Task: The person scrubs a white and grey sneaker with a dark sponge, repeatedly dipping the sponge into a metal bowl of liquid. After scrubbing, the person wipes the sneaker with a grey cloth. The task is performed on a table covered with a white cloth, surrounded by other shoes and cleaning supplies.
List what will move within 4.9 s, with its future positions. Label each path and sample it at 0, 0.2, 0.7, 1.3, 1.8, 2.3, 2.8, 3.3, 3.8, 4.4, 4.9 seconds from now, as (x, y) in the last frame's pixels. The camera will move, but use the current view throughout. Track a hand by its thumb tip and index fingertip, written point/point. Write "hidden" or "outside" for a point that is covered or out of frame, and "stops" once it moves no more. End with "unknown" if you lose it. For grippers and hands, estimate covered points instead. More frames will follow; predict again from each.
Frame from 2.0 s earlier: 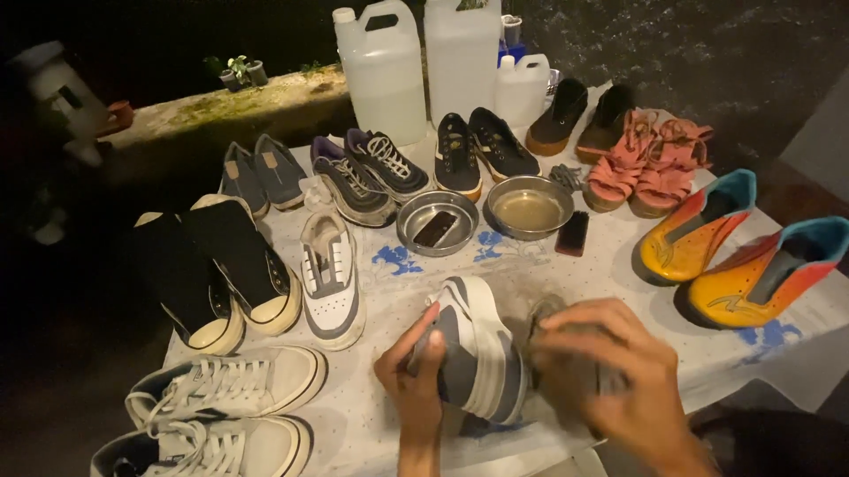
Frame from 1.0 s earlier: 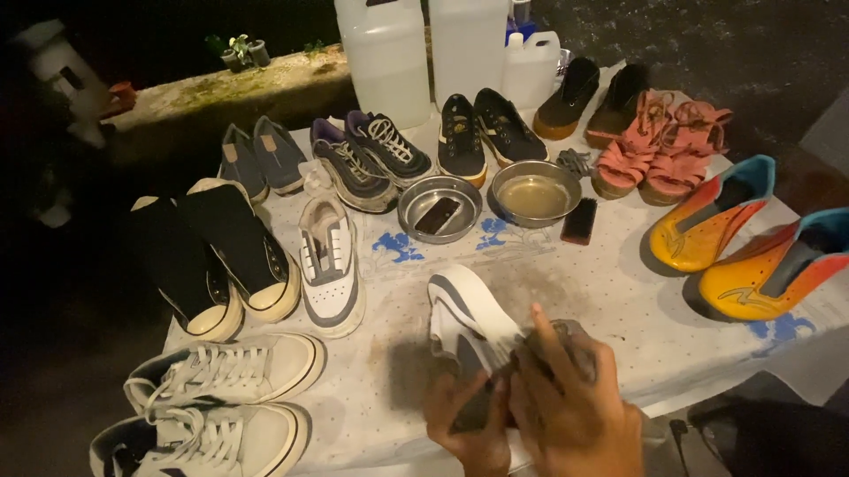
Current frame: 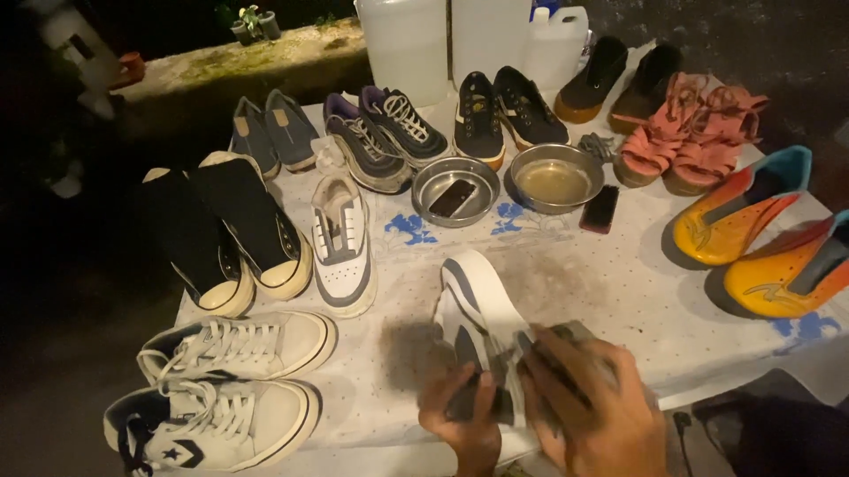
white and grey sneaker: (480, 334) (492, 341) (462, 340) (474, 289) (489, 287) stops
grey cloth: (564, 364) (547, 359) (528, 311) (556, 309) (577, 296) (583, 292) (584, 282) (566, 279) (585, 305) (604, 310) (574, 323)
left hand: (484, 373)/(476, 368) (484, 385)/(472, 379) (430, 372)/(410, 366) (452, 282)/(447, 265) (480, 278)/(476, 258) (487, 275)/(486, 255) (489, 274)/(485, 253) (487, 274)/(480, 252) (476, 275)/(476, 255) (478, 276)/(479, 256) (472, 283)/(471, 270)
right hand: (527, 382)/(524, 359) (514, 349)/(506, 330) (505, 287)/(504, 256) (524, 340)/(520, 315) (565, 331)/(526, 300) (576, 325)/(523, 306) (560, 325)/(521, 293) (559, 316)/(514, 292) (561, 336)/(528, 328) (573, 341)/(545, 319) (558, 327)/(533, 310)

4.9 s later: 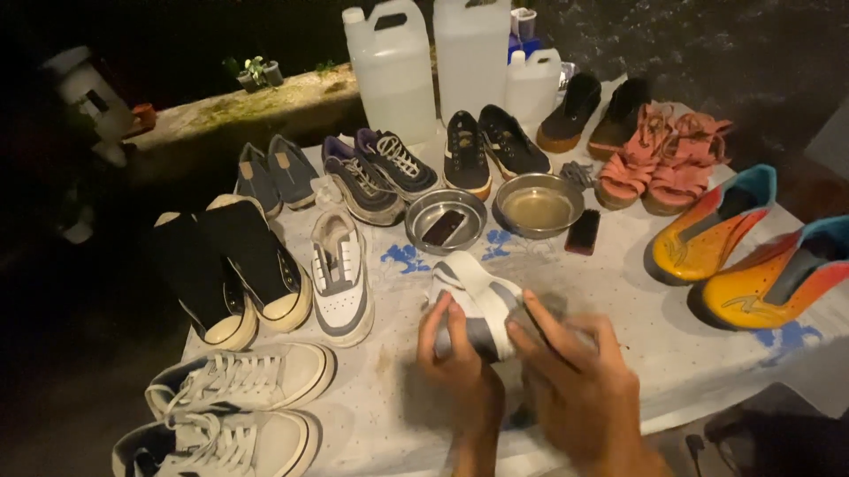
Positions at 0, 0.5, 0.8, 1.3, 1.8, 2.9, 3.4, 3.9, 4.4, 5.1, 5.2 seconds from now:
white and grey sneaker: (475, 305) (476, 306) (477, 310) (483, 322) (470, 327) (449, 340) (462, 321) (463, 312) (460, 308) (462, 313) (462, 314)
grey cloth: (547, 338) (544, 346) (541, 344) (575, 328) (547, 343) (551, 296) (587, 319) (603, 327) (523, 340) (525, 340) (536, 340)
left hand: (454, 306)/(454, 294) (451, 317)/(455, 314) (473, 327)/(468, 319) (461, 343)/(465, 339) (458, 350)/(463, 354) (413, 362)/(408, 365) (413, 322)/(405, 318) (409, 306)/(403, 301) (412, 306)/(406, 302) (410, 307)/(411, 306) (412, 306)/(414, 306)
right hand: (534, 343)/(508, 327) (521, 356)/(510, 341) (522, 346)/(507, 334) (547, 297)/(533, 277) (519, 347)/(503, 336) (571, 235)/(555, 239) (584, 323)/(586, 275) (610, 317)/(598, 290) (450, 355)/(441, 321) (520, 294)/(507, 273) (534, 283)/(524, 272)

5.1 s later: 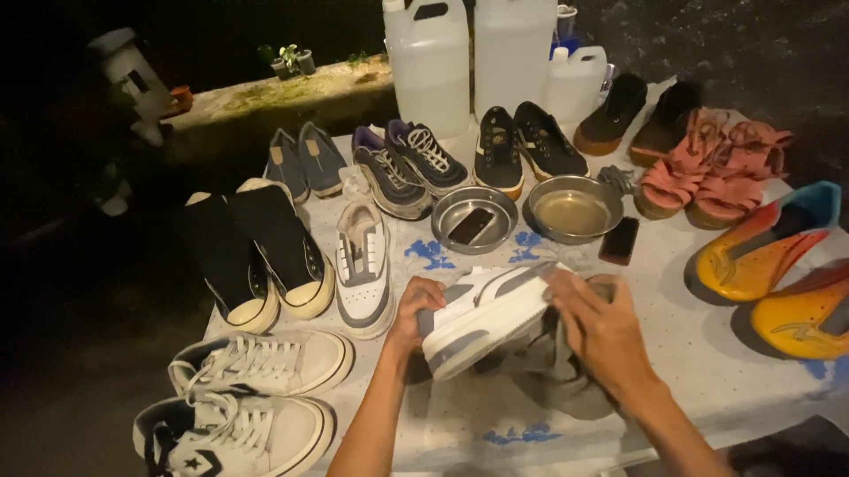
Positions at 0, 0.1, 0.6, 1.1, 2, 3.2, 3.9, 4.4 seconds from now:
grey cloth: (557, 351) (568, 352) (571, 357) (573, 354) (583, 354) (564, 349) (557, 362) (548, 372)
left hand: (435, 305)/(437, 303) (438, 304)/(439, 304) (438, 316)/(442, 316) (439, 316)/(441, 316) (448, 311)/(452, 315) (469, 318)/(477, 299) stops
right hand: (554, 302)/(543, 279) (571, 292)/(561, 279) (523, 354)/(496, 334) (509, 354)/(493, 336) (518, 353)/(507, 332) (529, 344)/(522, 317) (505, 393)/(478, 354) (563, 322)/(553, 291)

